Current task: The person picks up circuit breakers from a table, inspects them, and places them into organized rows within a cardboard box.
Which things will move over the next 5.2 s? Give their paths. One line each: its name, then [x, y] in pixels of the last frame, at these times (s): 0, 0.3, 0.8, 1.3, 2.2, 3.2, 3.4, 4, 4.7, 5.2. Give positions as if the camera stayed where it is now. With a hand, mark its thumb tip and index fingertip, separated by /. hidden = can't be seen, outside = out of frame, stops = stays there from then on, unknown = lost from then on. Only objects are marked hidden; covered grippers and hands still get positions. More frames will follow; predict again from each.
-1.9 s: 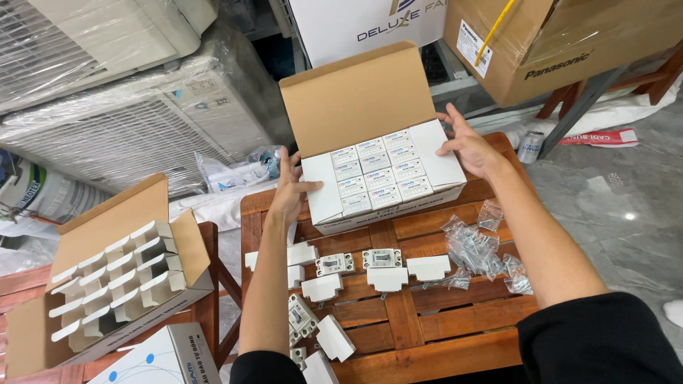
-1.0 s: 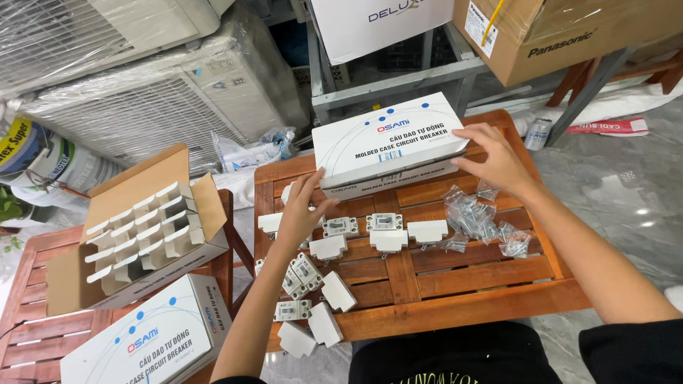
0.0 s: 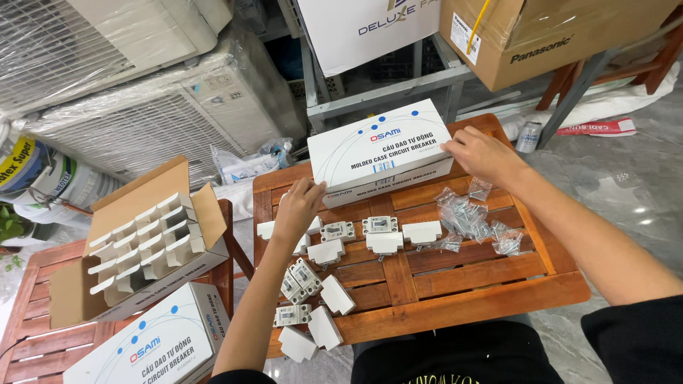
left hand: [324, 191]/[324, 189] [326, 192]/[324, 189] [363, 191]/[365, 190] [360, 195]/[366, 193] [329, 199]/[328, 190] [328, 205]/[328, 200] [329, 206]/[330, 198] [336, 200]/[340, 190] [331, 204]/[340, 190] [332, 206]/[339, 189]
right hand: [452, 151]/[451, 152] [447, 156]/[451, 154] [437, 162]/[440, 152] [422, 169]/[422, 165] [422, 176]/[418, 164] [376, 196]/[369, 189] [377, 193]/[370, 190] [437, 169]/[437, 161] [449, 174]/[447, 166] [452, 165]/[446, 154]

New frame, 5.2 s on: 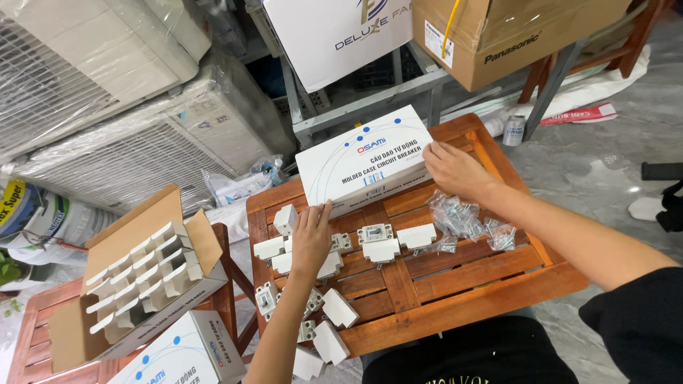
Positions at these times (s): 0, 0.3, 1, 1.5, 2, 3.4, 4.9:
white OSAMI carton filled with breakers: [365, 162] [364, 159] [362, 168] [365, 166] [367, 165] [374, 176] outside
left hand: [325, 219]/[331, 202] [324, 218]/[328, 202] [340, 200]/[333, 198] [318, 178]/[294, 179] [318, 171]/[308, 187] [331, 216]/[286, 181] outside
right hand: [439, 166]/[432, 157] [436, 171]/[434, 164] [416, 169]/[417, 163] [415, 163]/[423, 152] [414, 149]/[421, 151] [440, 153]/[436, 142] outside/[159, 348]

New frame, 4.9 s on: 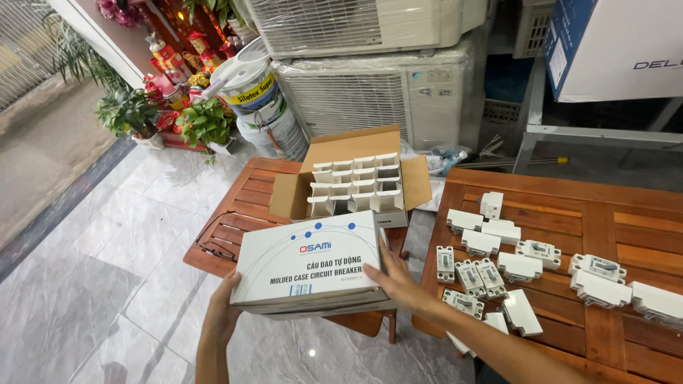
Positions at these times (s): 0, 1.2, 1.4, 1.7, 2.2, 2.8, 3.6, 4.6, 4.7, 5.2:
white OSAMI carton filled with breakers: [309, 266] [338, 267] stops
open carton with white dividers: [354, 186] [490, 125] [630, 151] [659, 180] [653, 193] [669, 202] stops
small white circuit breaker: [491, 205] [491, 205] [491, 205] [491, 205] [491, 205] [491, 205] [559, 289] [679, 343] [661, 337] [652, 344]
left hand: [241, 269]/[240, 259] [383, 130]/[377, 130] [500, 145]/[493, 143] [528, 171]/[523, 168] [519, 194]/[512, 189] [494, 190]/[478, 188] [557, 312]/[560, 287] [652, 338]/[636, 300] [628, 330]/[620, 301] [623, 331]/[627, 311]
right hand: [364, 264]/[383, 235] [588, 134]/[587, 134] outside outside outside outside [659, 336]/[637, 312] outside [678, 378]/outside [673, 378]/outside

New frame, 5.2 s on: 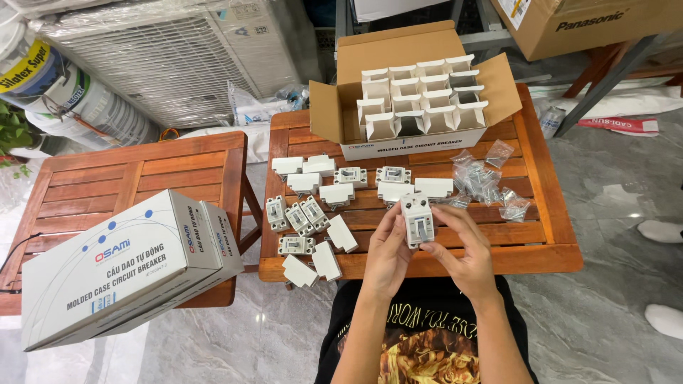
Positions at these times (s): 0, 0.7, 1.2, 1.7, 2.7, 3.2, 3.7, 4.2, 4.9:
small white circuit breaker: [417, 220] [423, 232] [419, 230] [415, 229] [408, 229] [410, 231] [417, 234] stops
left hand: [399, 217]/[405, 200] [404, 227]/[412, 209] [403, 226]/[416, 213] [399, 225]/[410, 212] [391, 226]/[401, 210] [392, 231]/[398, 214] [400, 234]/[403, 216] [402, 233]/[412, 219] [398, 229]/[409, 217]
right hand: [421, 242]/[432, 211] [424, 244]/[432, 221] [434, 240]/[431, 210] [417, 254]/[421, 214] [414, 255]/[419, 219] [427, 249]/[420, 223] [437, 244]/[426, 220] [437, 237]/[429, 213] [436, 236]/[430, 211]

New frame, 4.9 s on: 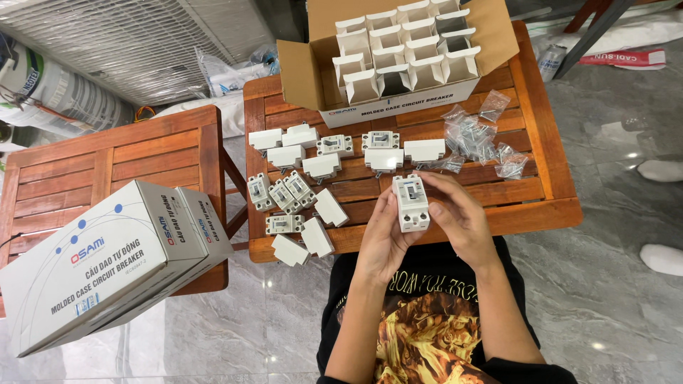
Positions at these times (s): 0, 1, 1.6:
left hand: [389, 198]/[401, 184] [399, 210]/[385, 178] [405, 218]/[389, 178]

